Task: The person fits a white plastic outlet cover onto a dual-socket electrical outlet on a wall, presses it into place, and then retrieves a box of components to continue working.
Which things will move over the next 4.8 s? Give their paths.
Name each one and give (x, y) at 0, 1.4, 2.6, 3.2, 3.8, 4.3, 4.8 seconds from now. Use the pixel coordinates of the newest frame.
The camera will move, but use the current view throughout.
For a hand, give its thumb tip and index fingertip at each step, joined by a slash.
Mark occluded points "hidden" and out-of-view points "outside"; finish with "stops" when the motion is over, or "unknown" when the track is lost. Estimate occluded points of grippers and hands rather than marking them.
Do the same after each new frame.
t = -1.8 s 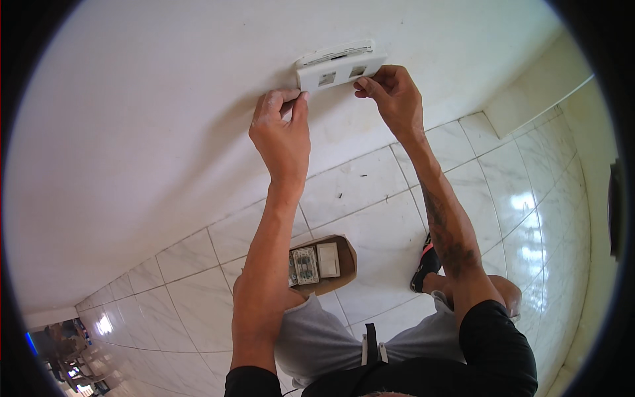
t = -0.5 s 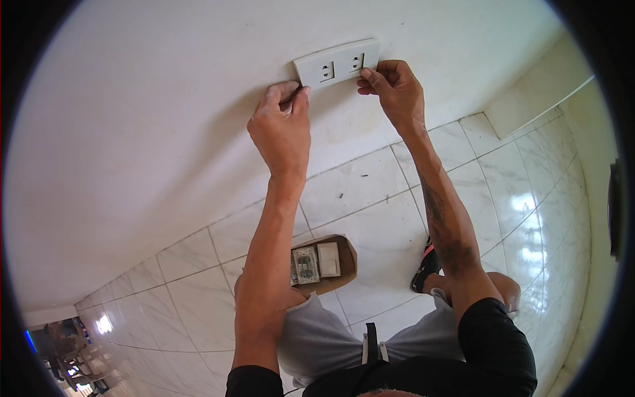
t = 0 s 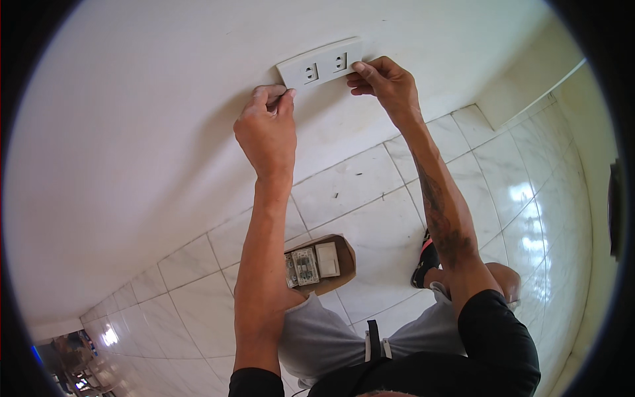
white plastic outlet cover: (323, 65) (319, 67) (316, 62) (312, 79) (307, 85) (309, 80) (317, 81)
left hand: (289, 93)/(283, 95) (295, 86)/(284, 99) (263, 78)/(349, 47) (248, 89)/(325, 59) (247, 93)/(309, 69) (256, 90)/(321, 61) (252, 93)/(329, 62)
right hand: (355, 62)/(355, 70) (355, 43)/(359, 53) (352, 64)/(340, 70) (340, 80)/(324, 96) (341, 87)/(326, 96) (339, 80)/(326, 97) (345, 80)/(337, 94)

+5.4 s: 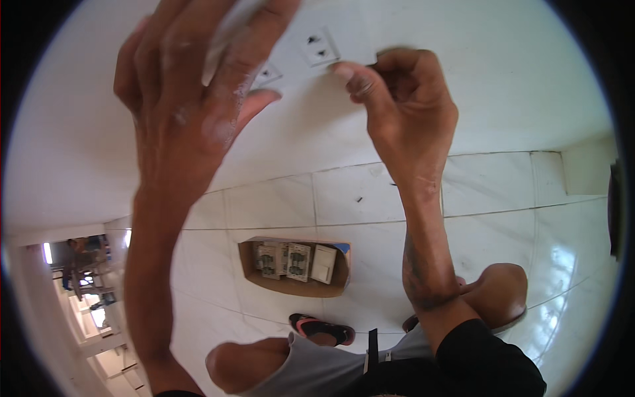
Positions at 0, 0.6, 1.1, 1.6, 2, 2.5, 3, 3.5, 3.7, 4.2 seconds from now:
white plastic outlet cover: (292, 56) (307, 43) (302, 46) (301, 44) (310, 41) (303, 45) (306, 44) (315, 58) (334, 70) (334, 96)
left hand: (234, 83)/(269, 8) (291, 78)/(259, 32) (289, 76)/(258, 30) (275, 73)/(259, 33) (291, 76)/(264, 33) (290, 77)/(255, 34) (286, 80)/(248, 34) (288, 93)/(251, 62) (296, 111)/(279, 94) (283, 127)/(289, 127)
right hand: (344, 68)/(373, 68) (458, 163)/(398, 168) (378, 67)/(388, 118) (246, 147)/(286, 136) (282, 138)/(328, 126) (308, 151)/(338, 145) (380, 43)/(406, 28) (365, 58)/(381, 39) (382, 60)/(393, 42) (398, 76)/(391, 62)

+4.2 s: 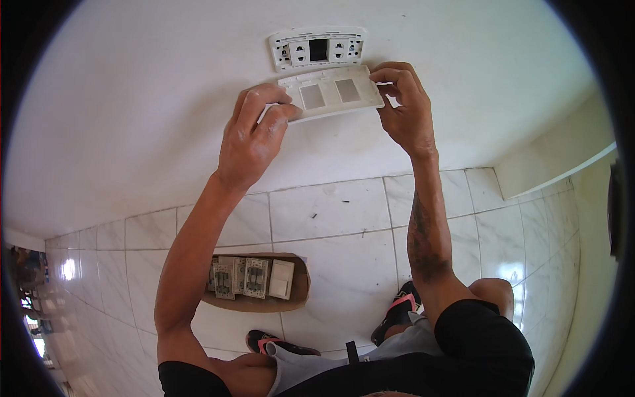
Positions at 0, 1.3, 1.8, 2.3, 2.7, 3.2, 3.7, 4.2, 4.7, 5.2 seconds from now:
white plastic outlet cover: (328, 94) (321, 69) (315, 49) (312, 54) (311, 51) (312, 51) (316, 50) stops
left hand: (280, 115)/(292, 110) (274, 80)/(266, 72) (276, 69)/(259, 58) (276, 75)/(265, 76) (277, 70)/(267, 72) (277, 66)/(267, 72) (280, 64)/(269, 73) (283, 72)/(271, 80) stops
right hand: (374, 88)/(373, 76) (360, 77)/(366, 67) (354, 65)/(365, 63) (348, 67)/(354, 76) (359, 61)/(358, 72) (356, 59)/(359, 69) (357, 61)/(361, 69) (351, 64)/(358, 71) (355, 66)/(362, 74) (357, 65)/(362, 73)

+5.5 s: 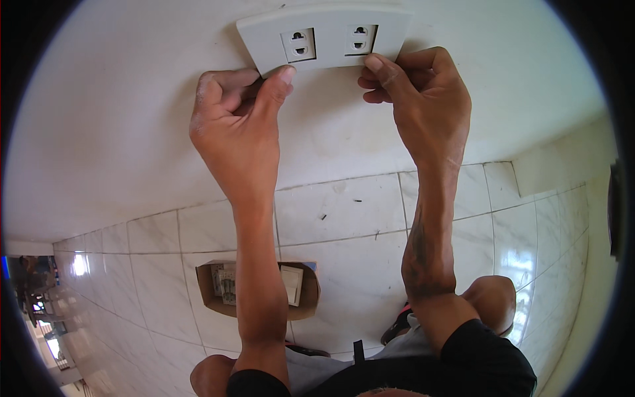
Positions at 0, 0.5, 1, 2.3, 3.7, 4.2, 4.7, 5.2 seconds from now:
left hand: (289, 70)/(260, 84) (289, 68)/(256, 80) (289, 60)/(259, 71) (273, 68)/(265, 68) (286, 26)/(275, 35) unknown
right hand: (373, 55)/(390, 66) (347, 59)/(391, 65) (342, 54)/(392, 66) (388, 48)/(390, 54) (390, 47)/(393, 48) unknown

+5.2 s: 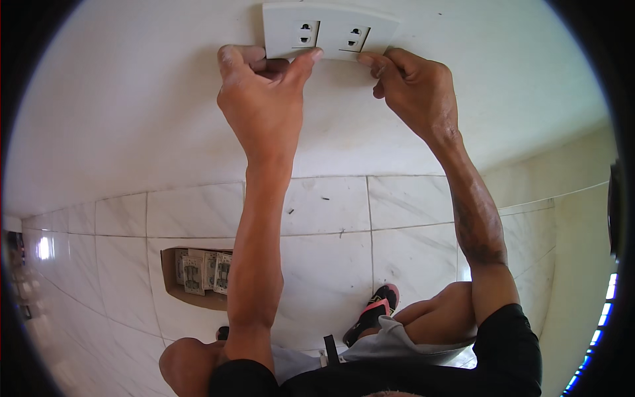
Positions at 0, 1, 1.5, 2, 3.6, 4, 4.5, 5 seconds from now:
white plastic outlet cover: (331, 33) (318, 34) (325, 32) (327, 35) (336, 137) (308, 90) (327, 38) (326, 33)
left hand: (317, 52)/(270, 59) (319, 46)/(257, 52) (338, 51)/(270, 51) (336, 53)/(264, 53) (320, 130)/(309, 105) (268, 89)/(268, 83) (281, 39)/(265, 43) (274, 37)/(265, 43)
right hand: (369, 61)/(375, 76) (364, 38)/(384, 64) (381, 34)/(386, 49) (373, 54)/(384, 66) (352, 135)/(350, 103) (363, 107)/(370, 104) (379, 50)/(381, 63) (377, 42)/(391, 58)

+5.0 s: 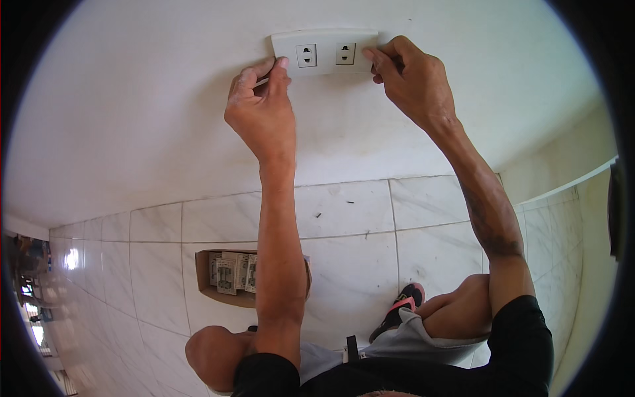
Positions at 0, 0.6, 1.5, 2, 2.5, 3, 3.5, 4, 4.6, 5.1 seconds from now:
left hand: (284, 61)/(278, 67) (287, 66)/(271, 61) (296, 74)/(289, 31) (298, 78)/(293, 33) (297, 75)/(292, 32) (294, 74)/(280, 35) (268, 88)/(278, 89) (282, 79)/(272, 82) (294, 78)/(275, 78) (287, 78)/(273, 77)
right hand: (370, 53)/(386, 65) (371, 55)/(385, 58) (365, 63)/(374, 67) (367, 42)/(375, 60) (370, 65)/(383, 64) (381, 29)/(394, 45) (215, 88)/(238, 93) (238, 100)/(261, 104) (319, 131)/(348, 123) (333, 102)/(355, 101)

